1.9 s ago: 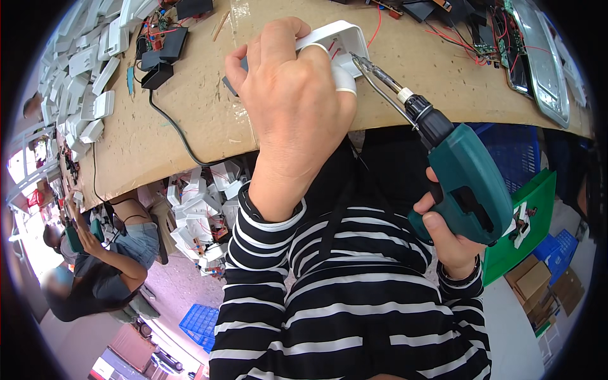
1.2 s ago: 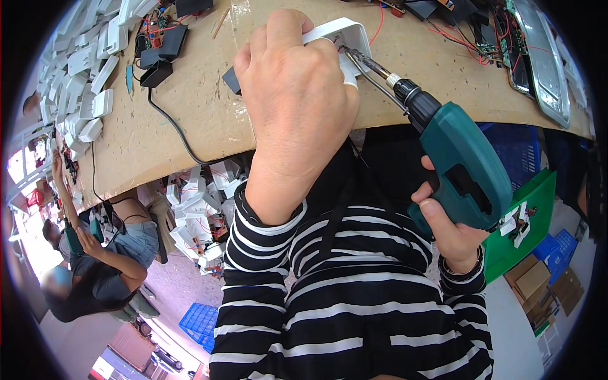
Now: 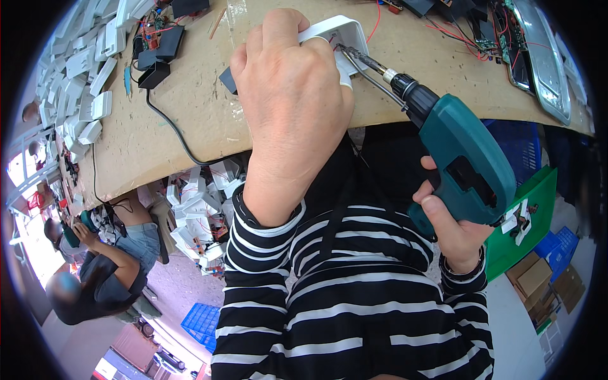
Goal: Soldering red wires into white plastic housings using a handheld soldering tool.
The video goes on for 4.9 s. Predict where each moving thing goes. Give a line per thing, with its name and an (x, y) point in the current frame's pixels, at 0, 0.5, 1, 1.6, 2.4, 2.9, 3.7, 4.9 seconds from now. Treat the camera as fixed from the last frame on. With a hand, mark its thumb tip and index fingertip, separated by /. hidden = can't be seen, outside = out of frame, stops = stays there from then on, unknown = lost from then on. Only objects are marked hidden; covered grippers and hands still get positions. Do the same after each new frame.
teal soldering gun: (460, 147) (459, 152) (462, 153) (485, 174) (498, 179) (508, 180) (514, 149) (525, 109)
white plastic housing: (334, 44) (334, 44) (334, 44) (333, 45) (330, 43) (339, 50) (165, 251) hidden
black battery box with wired circuit board: (229, 80) (229, 80) (229, 80) (229, 80) (229, 80) (229, 80) (192, 266) hidden
left hand: (329, 64)/(320, 57) (331, 62)/(320, 56) (329, 61)/(319, 55) (326, 65)/(317, 55) (311, 62)/(305, 51) (331, 83)/(304, 24) (157, 255)/(153, 245) (103, 105)/(91, 98)
right hand: (425, 202)/(448, 148) (426, 206)/(446, 152) (427, 206)/(451, 150) (440, 220)/(475, 158) (455, 220)/(492, 159) (464, 218)/(496, 163) (483, 189)/(497, 133) (507, 160)/(504, 98)

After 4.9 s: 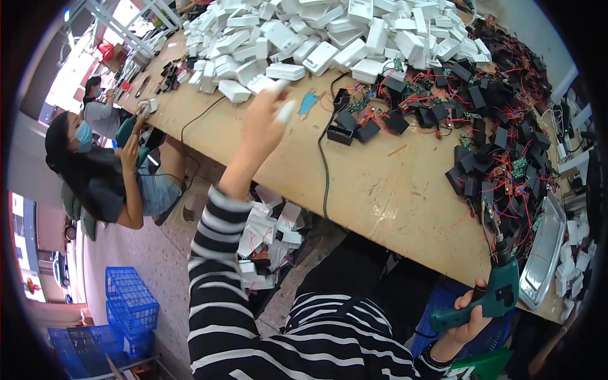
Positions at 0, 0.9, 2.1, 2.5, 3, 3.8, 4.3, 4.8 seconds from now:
teal soldering gun: (501, 285) (502, 293) (496, 300) (496, 298) (495, 299) (478, 223) (472, 226) (483, 298)
white plastic housing: hidden (417, 194) (428, 211) stops
black battery box with wired circuit board: (341, 99) (341, 99) (350, 71) (353, 61) (358, 106) (361, 201) (353, 212) (354, 212)
left hand: (289, 104)/(283, 86) (391, 197)/(388, 194) (366, 116)/(369, 101) (305, 4)/outside (395, 186)/(403, 174) (407, 234)/(416, 229) (407, 235)/(415, 228) (414, 216)/(412, 212)
right hand: (479, 306)/(493, 277) (479, 314)/(494, 285) (473, 320)/(488, 291) (473, 318)/(489, 289) (473, 320)/(488, 290) (473, 245)/(467, 211) (466, 248)/(463, 216) (458, 318)/(471, 288)

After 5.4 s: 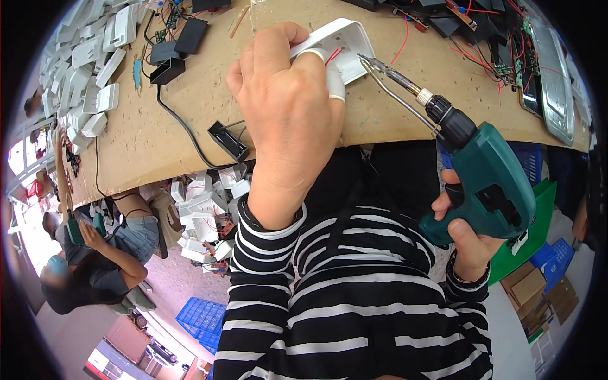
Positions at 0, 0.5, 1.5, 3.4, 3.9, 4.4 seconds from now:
teal soldering gun: (488, 173) (479, 157) (476, 143) (523, 183) hidden hidden
white plastic housing: (333, 54) (334, 54) hidden (336, 58) (345, 56) (335, 62)
right hand: (454, 222)/(473, 156) (450, 205)/(471, 141) (448, 194)/(465, 137) (493, 230)/(514, 168) unknown

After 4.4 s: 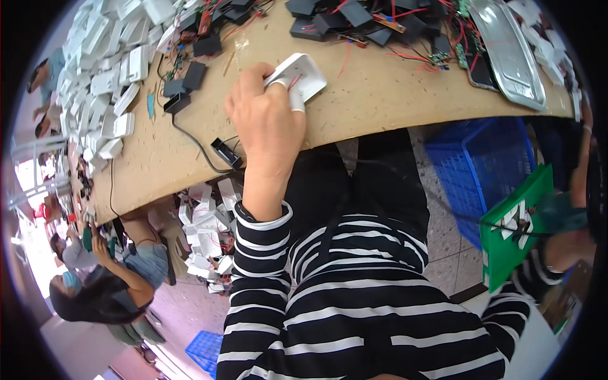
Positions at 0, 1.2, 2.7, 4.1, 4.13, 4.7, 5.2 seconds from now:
teal soldering gun: hidden (472, 108) (383, 54) (461, 160) (461, 161) (431, 137) (418, 121)
white plastic housing: (295, 83) (284, 82) (284, 82) (301, 71) stops
left hand: (287, 93)/(281, 90) (305, 119)/(301, 110) (305, 127)/(297, 116) (295, 81)/(292, 77) stops

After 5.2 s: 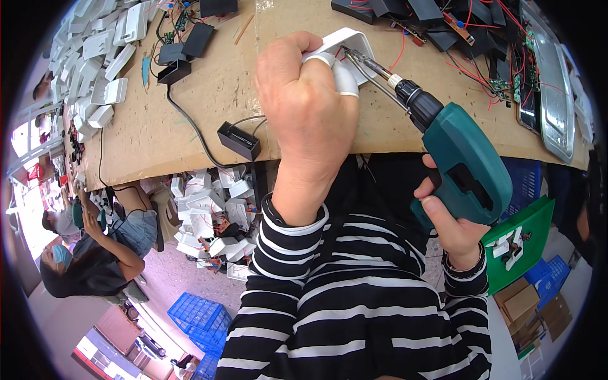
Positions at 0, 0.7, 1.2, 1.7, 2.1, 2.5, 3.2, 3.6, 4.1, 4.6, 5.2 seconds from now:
teal soldering gun: (461, 155) (458, 150) (459, 151) (460, 154) (458, 155) (480, 179) (510, 191) (527, 188) (514, 181) (510, 182) (507, 150)
white plastic housing: (337, 58) (338, 58) (338, 58) (338, 58) (338, 57) (337, 60) (343, 70) (196, 95) (191, 183) (192, 183) hidden
left hand: (332, 72)/(325, 69) (334, 72)/(325, 71) (333, 71)/(325, 71) (331, 72)/(326, 71) (331, 71)/(325, 70) (324, 69)/(323, 58) (354, 109)/(336, 51) (182, 115)/(168, 83) (178, 187)/(177, 172) (186, 194)/(179, 174) (129, 74)/(117, 87)
right hand: (428, 201)/(445, 149) (425, 197)/(438, 158) (426, 200)/(436, 161) (425, 201)/(442, 156) (425, 202)/(441, 155) (436, 221)/(456, 173) (471, 214)/(500, 172) (488, 214)/(512, 169) (480, 214)/(509, 163) (472, 212)/(498, 159) (472, 187)/(491, 139)

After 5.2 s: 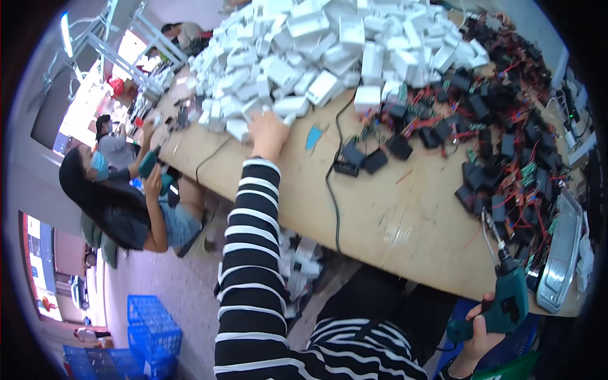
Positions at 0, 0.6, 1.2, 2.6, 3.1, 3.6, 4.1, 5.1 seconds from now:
teal soldering gun: (506, 299) (513, 303) (508, 324) (508, 313) (508, 318) (508, 311) (507, 290) (489, 265)
white plastic housing: (269, 118) (326, 165) (427, 218) stops
black battery box with wired circuit board: (347, 168) (347, 168) (347, 168) (339, 191) (330, 184) (350, 228) (359, 234) (365, 235)
left hand: (286, 118)/(267, 116) (312, 168)/(322, 145) (423, 227)/(431, 199) (330, 182)/(340, 160) (309, 150)/(321, 140) (420, 248)/(431, 243) (428, 263)/(438, 257) (423, 278)/(432, 270)
right hand: (479, 317)/(500, 293) (484, 322)/(508, 295) (477, 340)/(506, 313) (477, 333)/(504, 303) (476, 336)/(505, 306) (476, 333)/(502, 299) (471, 314)/(497, 281) (448, 284)/(475, 259)

